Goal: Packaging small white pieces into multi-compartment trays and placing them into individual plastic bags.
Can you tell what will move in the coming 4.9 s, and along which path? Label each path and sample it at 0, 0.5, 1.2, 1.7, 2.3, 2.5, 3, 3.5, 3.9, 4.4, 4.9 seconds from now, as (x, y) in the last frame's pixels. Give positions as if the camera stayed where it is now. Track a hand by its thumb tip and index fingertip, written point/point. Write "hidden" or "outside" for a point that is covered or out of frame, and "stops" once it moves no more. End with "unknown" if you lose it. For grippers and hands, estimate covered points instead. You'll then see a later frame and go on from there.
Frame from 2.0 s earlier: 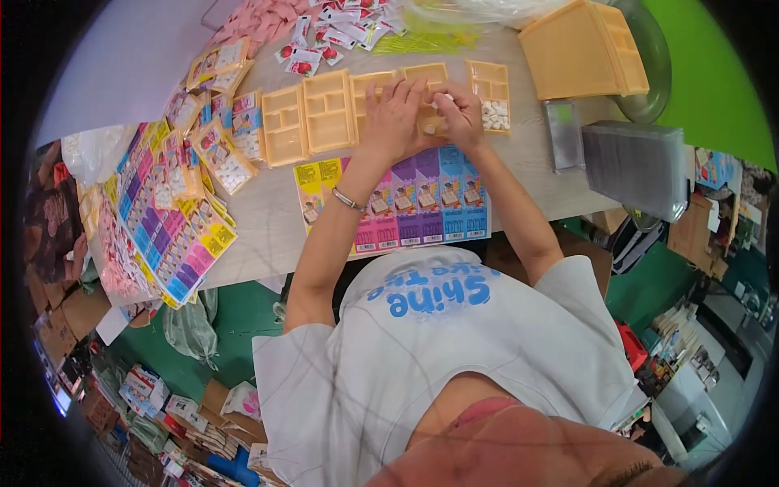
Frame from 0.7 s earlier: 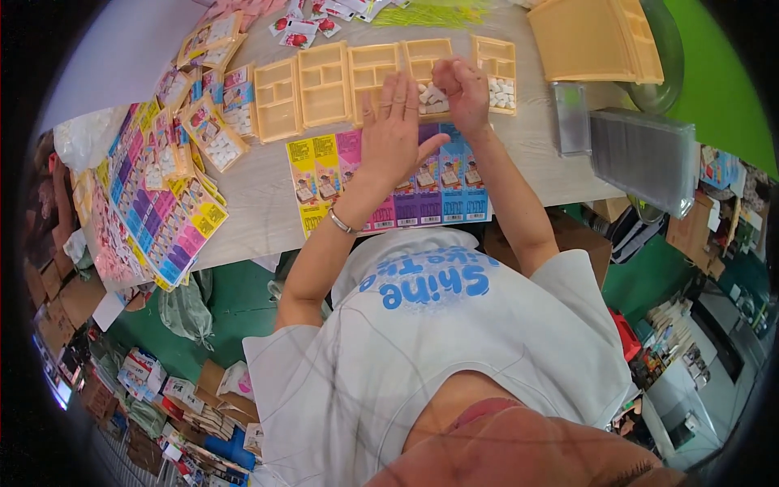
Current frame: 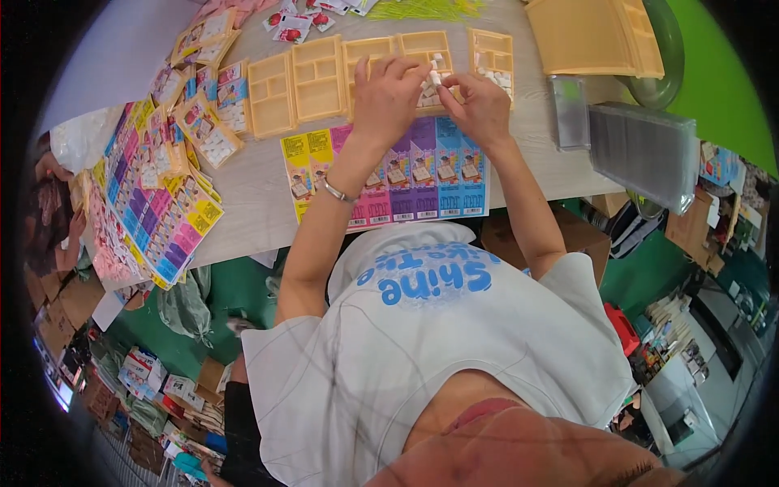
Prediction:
left hand: (422, 87)/(428, 64) (427, 107)/(422, 99) (430, 103)/(429, 75) (433, 115)/(428, 76) (412, 92)/(405, 77) (422, 87)/(410, 75) (425, 89)/(425, 71) (437, 114)/(436, 73) (435, 114)/(435, 72) (419, 103)/(428, 72) (414, 102)/(415, 63)
right hand: (441, 89)/(445, 85) (443, 101)/(451, 92) (451, 74)/(455, 67) (436, 54)/(445, 52) (425, 71)/(433, 68) (428, 72)/(435, 69) (433, 85)/(439, 80) (452, 96)/(455, 92) (449, 103)/(453, 96) (435, 101)/(438, 95) (440, 94)/(440, 84)

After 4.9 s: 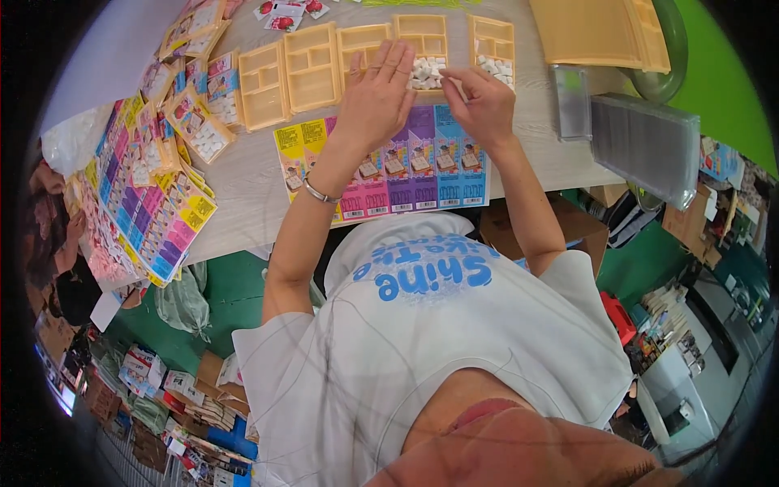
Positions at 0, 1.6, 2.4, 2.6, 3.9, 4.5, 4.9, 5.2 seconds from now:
yellow compartment tray: (364, 63) (364, 63) (364, 63) (364, 63) (353, 65) stops
handful of small white pieces: hidden hidden hidden hidden (390, 39) (374, 79) (380, 77) (373, 78)
left hand: (413, 90)/(414, 51) (431, 112)/(422, 59) (365, 131)/(353, 97) (395, 170)/(401, 144) (370, 98)/(357, 40) (387, 99)/(358, 43) (387, 112)/(374, 69) (386, 113)/(358, 72)
right hand: (440, 82)/(441, 72) (441, 74)/(448, 69) outside outside (383, 19)/(380, 22) (392, 21)/(390, 25) (409, 27)/(398, 31) (390, 71)/(391, 63)

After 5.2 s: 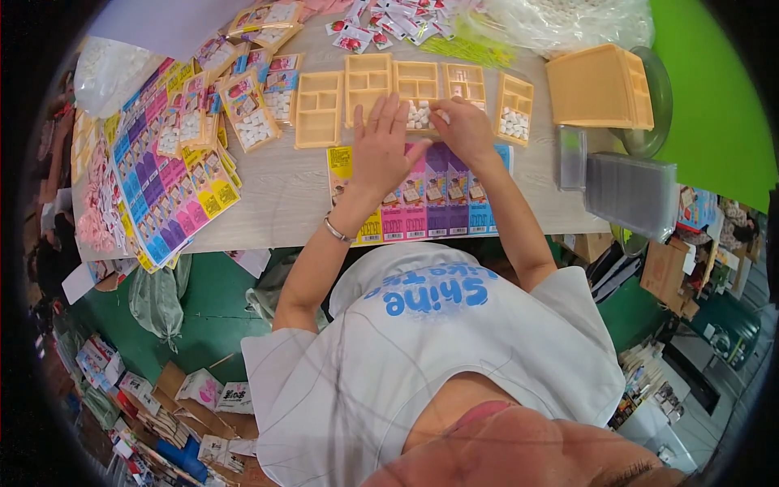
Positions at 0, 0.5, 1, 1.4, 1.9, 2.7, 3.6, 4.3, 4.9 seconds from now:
yellow compartment tray: (417, 97) (417, 101) (418, 100) (419, 100) (420, 99) (420, 97) (435, 85) stops
yellow compartment tray: (368, 90) (368, 90) (368, 90) (368, 90) (368, 90) (368, 90) (368, 90) (391, 96) (388, 101)
handful of small white pieces: (420, 114) (415, 119) (426, 118) (425, 117) (431, 117) (425, 113) hidden (446, 106) (446, 106)
handful of small white pieces: hidden hidden hidden hidden hidden hidden hidden (574, 9) (392, 114)
left hand: (425, 147)/(410, 106) (420, 153)/(402, 110) (426, 154)/(420, 109) (428, 153)/(417, 108) (429, 145)/(430, 104) (407, 127)/(416, 94) (453, 140)/(439, 92) (378, 137)/(369, 98) (391, 139)/(381, 102)
right hand: (435, 111)/(435, 105) (421, 120)/(417, 97) (463, 97)/(452, 91) (429, 115)/(433, 101) (459, 103)/(454, 101) (432, 129)/(434, 120) outside outside (396, 75)/(394, 78)

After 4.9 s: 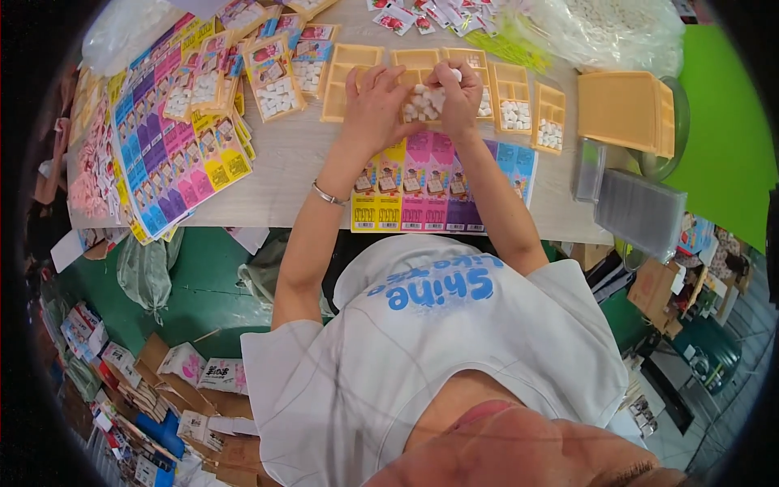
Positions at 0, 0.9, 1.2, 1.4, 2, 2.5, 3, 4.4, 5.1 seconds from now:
left hand: (419, 126)/(413, 87) (414, 120)/(419, 104) (413, 126)/(417, 103) (415, 111)/(419, 89) (419, 127)/(419, 95) (428, 138)/(421, 94) (441, 143)/(431, 94) (440, 144)/(430, 97) (412, 120)/(413, 109)
right hand: (437, 62)/(433, 65) (447, 98)/(447, 97) (460, 88)/(449, 89) (432, 101)/(436, 100) (432, 104)/(435, 99) (433, 93)/(437, 91) (444, 90)/(448, 86) (445, 87)/(449, 85) (437, 98)/(439, 93)

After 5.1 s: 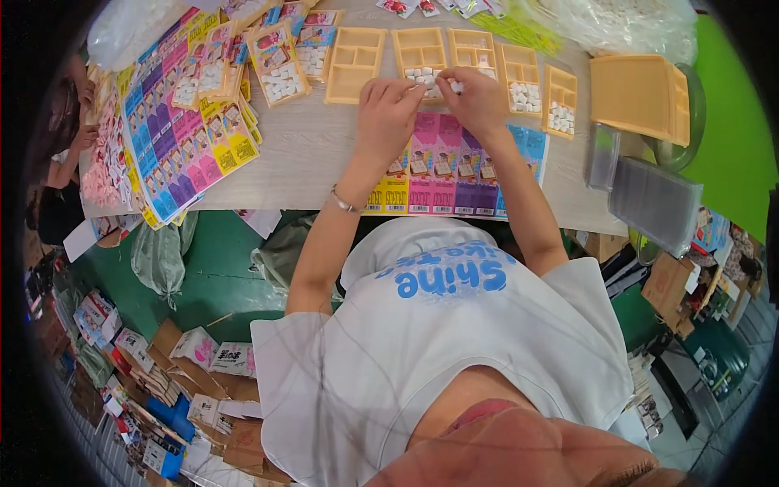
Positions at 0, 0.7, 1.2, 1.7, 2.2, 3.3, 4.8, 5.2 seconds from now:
yellow compartment tray: (355, 66) (355, 66) (356, 65) (375, 66) stops
handful of small white pieces: hidden hidden hidden hidden hidden (506, 11) (385, 83) (385, 87)
left hand: (418, 102)/(419, 91) (449, 111)/(441, 70) (345, 96)/(345, 67) (380, 109)/(379, 99) (388, 104)/(386, 86) (370, 99)/(361, 69) (380, 95)/(374, 72) (382, 108)/(374, 78)
right hand: (444, 80)/(447, 76) (469, 71)/(466, 66) (484, 32)/(471, 38) (388, 42)/(380, 53) outside (494, 5)/(494, 1) (398, 75)/(398, 69) (403, 68)/(403, 66)

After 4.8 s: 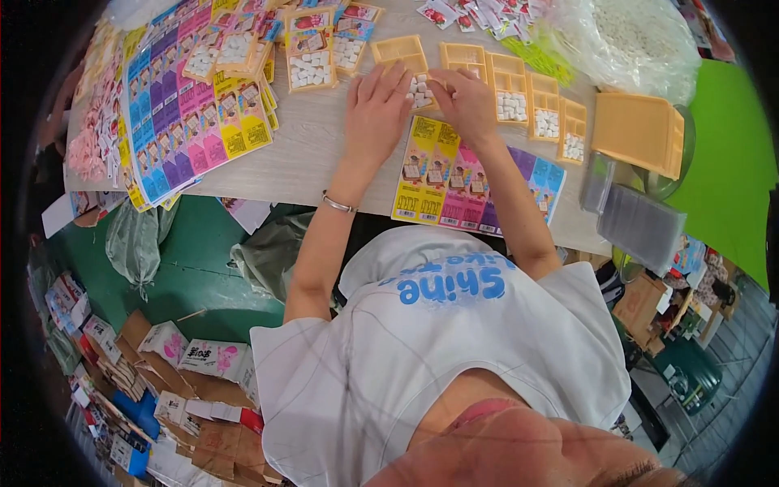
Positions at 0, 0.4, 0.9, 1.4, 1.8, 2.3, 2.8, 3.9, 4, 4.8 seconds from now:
handful of small white pieces: (419, 90) (417, 94) (411, 93) (406, 97) (402, 95) (401, 96) (407, 98) (410, 99) (407, 98) (414, 103)
left hand: (409, 101)/(408, 77) (407, 114)/(405, 83) (414, 127)/(403, 83) (399, 123)/(400, 105) (389, 115)/(389, 99) (386, 112)/(382, 100) (411, 128)/(399, 87) (414, 114)/(413, 79) (411, 113)/(406, 77) (409, 113)/(412, 81)
right hand: (430, 85)/(430, 78) (435, 78)/(434, 76) (465, 75)/(452, 69) (419, 76)/(414, 72) (400, 110)/(404, 100) (404, 104)/(404, 99) (422, 93)/(418, 84) (433, 89)/(437, 78) (433, 91)/(438, 79) (420, 100)/(420, 93)

